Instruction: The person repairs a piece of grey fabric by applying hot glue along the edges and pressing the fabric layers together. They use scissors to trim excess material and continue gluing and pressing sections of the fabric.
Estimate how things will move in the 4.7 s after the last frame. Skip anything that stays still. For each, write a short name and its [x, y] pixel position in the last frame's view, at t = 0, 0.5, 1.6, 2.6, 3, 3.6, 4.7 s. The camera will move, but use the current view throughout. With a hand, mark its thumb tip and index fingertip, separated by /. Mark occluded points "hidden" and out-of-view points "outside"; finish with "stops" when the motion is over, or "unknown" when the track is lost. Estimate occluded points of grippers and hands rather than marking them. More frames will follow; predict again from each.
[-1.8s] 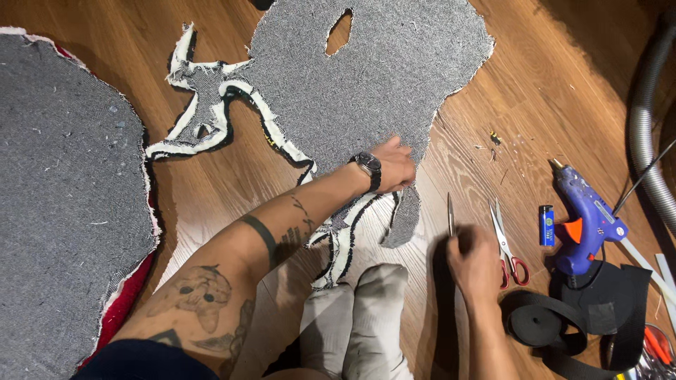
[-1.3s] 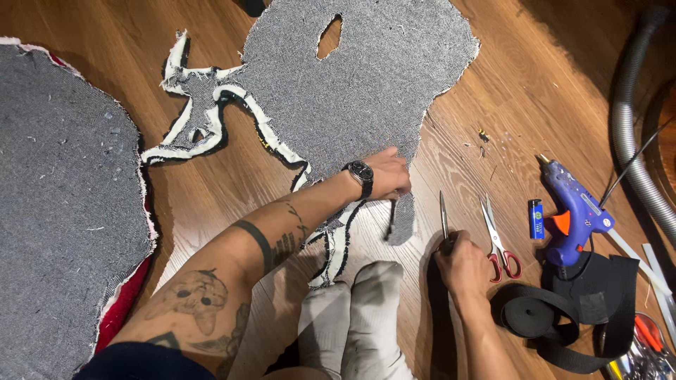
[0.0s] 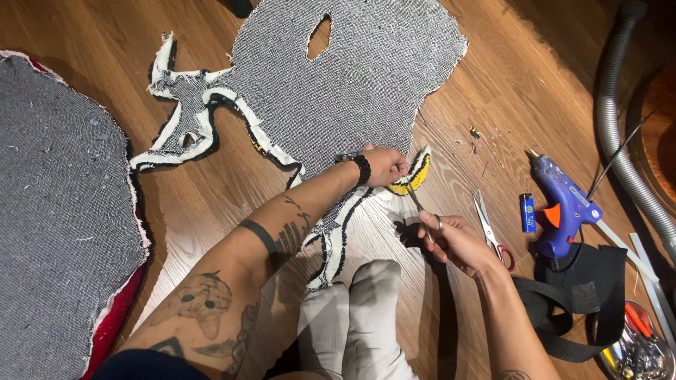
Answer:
left hand: [400, 175]/[403, 175] [399, 178]/[404, 174] [398, 179]/[402, 173] [395, 184]/[395, 166] stops
right hand: [420, 211]/[419, 235] [421, 210]/[423, 236] [419, 211]/[418, 236] [412, 235]/[414, 242] [409, 237]/[413, 244] [410, 233]/[419, 239] [407, 220]/[415, 232]

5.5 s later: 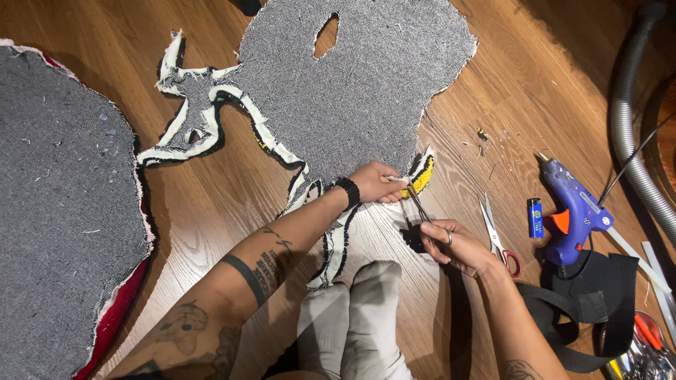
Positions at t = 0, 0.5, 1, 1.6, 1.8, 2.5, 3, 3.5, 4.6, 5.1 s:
left hand: [406, 184]/[397, 174] [401, 190]/[401, 182] [399, 194]/[403, 193] [396, 197]/[400, 193] [396, 197]/[400, 194] [397, 196]/[400, 194] [395, 191]/[396, 189] [398, 191]/[398, 187] [398, 192]/[399, 188] [399, 193]/[395, 176]
right hand: [421, 223]/[422, 242] [421, 231]/[433, 250] [418, 232]/[434, 250] [415, 235]/[431, 252] [416, 233]/[431, 251] [409, 234]/[423, 249] [411, 237]/[425, 245] [410, 237]/[426, 248] [407, 234]/[420, 245] [399, 221]/[418, 233]

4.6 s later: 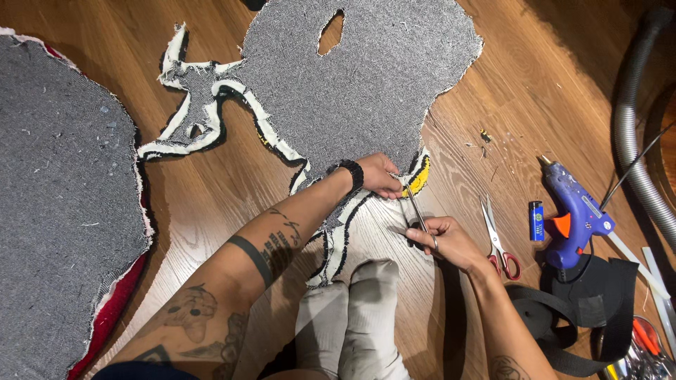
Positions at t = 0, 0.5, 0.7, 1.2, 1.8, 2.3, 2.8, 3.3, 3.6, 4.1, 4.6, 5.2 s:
small silver scissors: [417, 211] [414, 199] [425, 204] [444, 224] [424, 232] [431, 231] stops
left hand: [400, 190]/[402, 187] [402, 192]/[398, 175] [400, 194]/[399, 176] [393, 175]/[401, 170] [399, 166]/[412, 166] [427, 165]/[439, 159] [436, 165]/[447, 157] [439, 162]/[450, 154] [436, 162]/[445, 154] [444, 162]/[449, 156] [455, 157]/[461, 151] [427, 139]/[433, 150]
right hand: [408, 233]/[421, 245] [401, 220]/[419, 232] [405, 229]/[417, 233] [450, 256]/[458, 241] [425, 263]/[423, 259] [438, 176]/[440, 165] [440, 170]/[441, 164] [446, 166]/[444, 164] [441, 164]/[440, 161] [446, 167]/[447, 165] [460, 161]/[458, 160] [468, 158]/[466, 159]

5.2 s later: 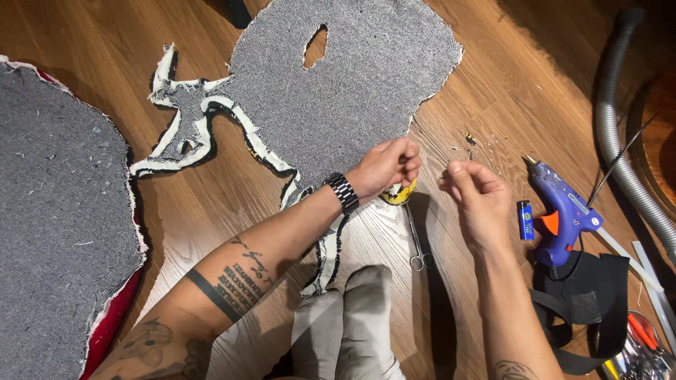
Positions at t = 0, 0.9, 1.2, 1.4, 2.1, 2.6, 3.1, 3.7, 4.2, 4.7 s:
left hand: [411, 148]/[418, 158] [381, 120]/[393, 134] [374, 136]/[383, 141] [369, 155]/[371, 156] [361, 186]/[374, 174] [374, 182]/[382, 183] [374, 185]/[383, 180] [381, 188]/[377, 187] [377, 189]/[377, 185] [371, 189]/[374, 183]
right hand: [452, 166]/[450, 167] [415, 170]/[417, 166] [405, 205]/[394, 184] [413, 208]/[411, 218] [378, 200]/[380, 202] [386, 200]/[385, 202] [392, 198]/[395, 186] [389, 200]/[390, 198] [385, 198]/[387, 187] [386, 196]/[385, 192]

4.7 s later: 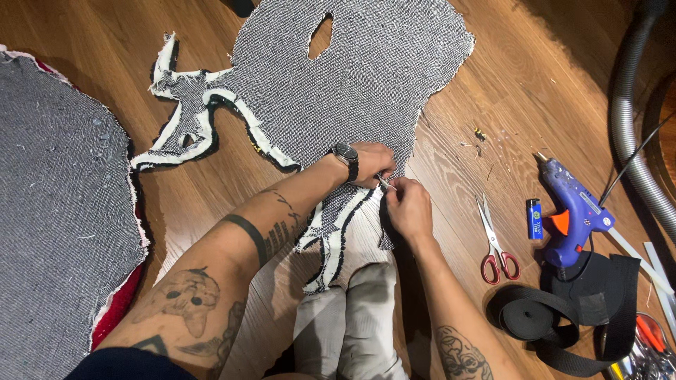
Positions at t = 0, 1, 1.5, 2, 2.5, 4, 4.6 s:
left hand: [374, 182]/[378, 177] [378, 177]/[376, 175] [381, 175]/[378, 175] [384, 170]/[383, 169] [385, 172]/[384, 168] [391, 195]/[385, 183] [389, 195]/[382, 190]
right hand: [390, 189]/[390, 185] [384, 186]/[389, 185] [386, 188]/[387, 187] [390, 195]/[391, 191] [390, 203]/[387, 195] [478, 207]/[482, 195] [551, 233]/[591, 239]

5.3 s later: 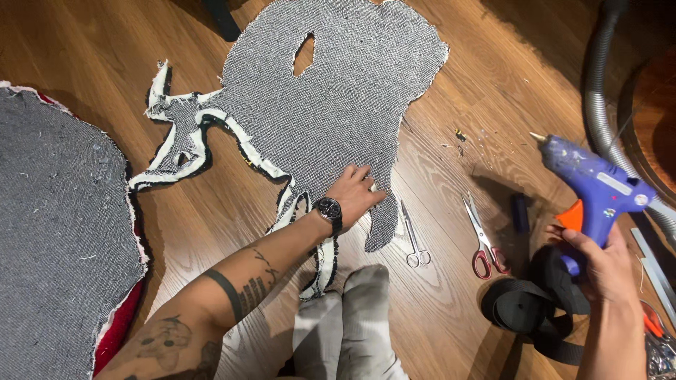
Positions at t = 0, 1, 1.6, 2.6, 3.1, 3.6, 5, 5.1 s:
blue hot glue gun: [599, 190] [474, 217] [438, 202] [437, 202] [435, 205] [435, 208] [439, 200] [435, 196]
left hand: [365, 203]/[378, 198] [382, 202]/[373, 198] [373, 202]/[366, 196] [371, 205]/[361, 205] [371, 205]/[361, 204] [369, 206]/[360, 204] [366, 197]/[357, 197] [365, 199]/[356, 198]
right hand: [566, 232]/[581, 215] [442, 241]/[453, 224] [426, 201]/[429, 212] [414, 203]/[420, 219] [419, 207]/[426, 225] [417, 211]/[427, 233] [418, 204]/[425, 221] [414, 199]/[422, 215]

